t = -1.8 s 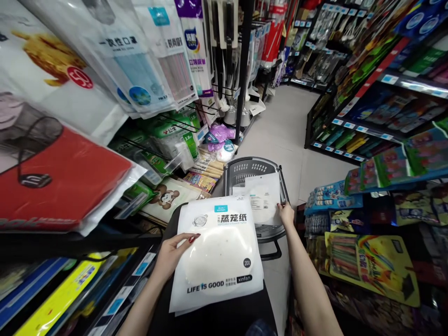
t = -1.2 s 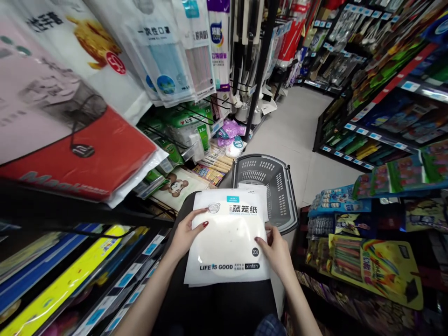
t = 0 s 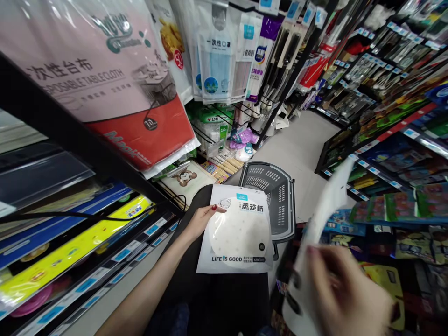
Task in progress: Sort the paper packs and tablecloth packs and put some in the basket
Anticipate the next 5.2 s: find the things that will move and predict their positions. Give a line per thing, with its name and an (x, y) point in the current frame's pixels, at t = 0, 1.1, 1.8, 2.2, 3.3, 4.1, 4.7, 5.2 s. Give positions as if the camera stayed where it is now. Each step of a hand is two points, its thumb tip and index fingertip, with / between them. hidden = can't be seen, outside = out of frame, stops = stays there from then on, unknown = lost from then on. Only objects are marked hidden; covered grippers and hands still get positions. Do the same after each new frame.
left hand: (216, 207)/(224, 211) (224, 220)/(223, 218) (222, 216)/(222, 215) stops

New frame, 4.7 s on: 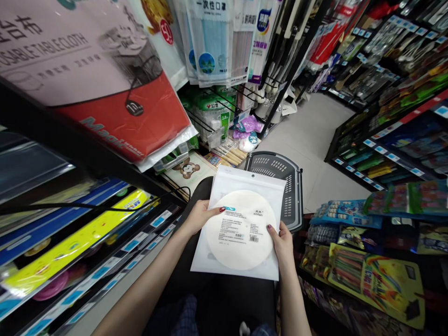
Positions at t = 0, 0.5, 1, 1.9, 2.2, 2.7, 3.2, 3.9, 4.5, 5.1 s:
white steamer paper pack: (239, 225) (239, 225) (239, 225) (323, 222) (248, 230) (245, 232) (336, 204) (273, 193) stops
white steamer paper pack: hidden hidden hidden (239, 225) (214, 195) (205, 231) (239, 225) (237, 226) (242, 222) (256, 210)
left hand: (224, 209)/(224, 209) (225, 209)/(225, 209) (225, 209)/(224, 209) (213, 200)/(224, 208) (222, 208)/(223, 209) (223, 207)/(223, 209) (224, 208)/(223, 208) (223, 207)/(221, 206) (227, 210)/(225, 203) (215, 204)/(226, 207)
right hand: (269, 225)/(270, 220) (269, 225)/(270, 220) (269, 226)/(270, 219) (263, 243)/(262, 224) (208, 240)/(217, 226) (278, 229)/(283, 234) (359, 224)/(365, 222) (293, 210)/(295, 206) (275, 227)/(274, 228) (222, 246)/(218, 220)

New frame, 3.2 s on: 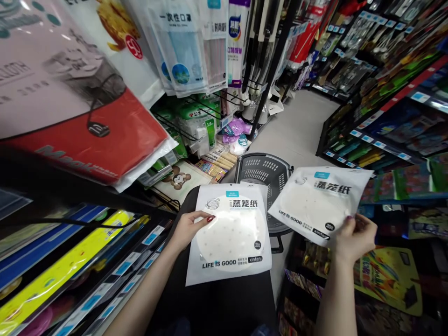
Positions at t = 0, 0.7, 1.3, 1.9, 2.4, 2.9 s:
white steamer paper pack: (320, 203) (262, 194) stops
white steamer paper pack: (230, 233) (228, 234) (233, 230) (243, 217) (229, 225) (229, 228)
left hand: (212, 218)/(212, 218) (212, 218)/(211, 216) (216, 220)/(214, 212) (201, 216)/(215, 216) (213, 222)/(214, 212) (214, 219)/(208, 201)
right hand: (348, 218)/(353, 215) (287, 209)/(289, 205) (267, 231)/(266, 232) (209, 260)/(204, 233) (259, 217)/(263, 209) (257, 222)/(256, 213)

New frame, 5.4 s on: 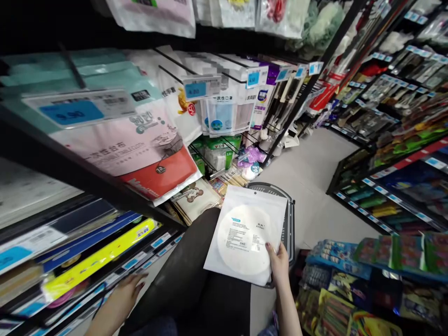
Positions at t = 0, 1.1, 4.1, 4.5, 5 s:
white steamer paper pack: (246, 235) (227, 216) hidden hidden (253, 225)
pink and red tablecloth pack: hidden hidden (223, 248) (224, 235) (222, 222)
left hand: (145, 282)/(149, 279) (214, 246)/(227, 229) (176, 233)/(200, 216) (213, 231)/(216, 216) (208, 220)/(209, 208)
right hand: (268, 244)/(270, 234) (226, 258)/(225, 239) (249, 202)/(250, 200) (244, 221)/(246, 213) (237, 229)/(243, 217)

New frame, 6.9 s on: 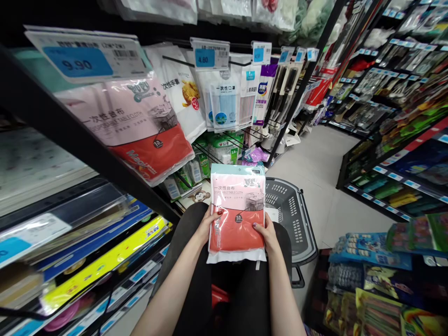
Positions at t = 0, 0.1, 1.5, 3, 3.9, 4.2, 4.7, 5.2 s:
pink and red tablecloth pack: (237, 214) (237, 214) (237, 213) (237, 214) (298, 205) (266, 195) hidden hidden
pink and red tablecloth pack: hidden hidden hidden hidden hidden (230, 210) (237, 220) (238, 219)

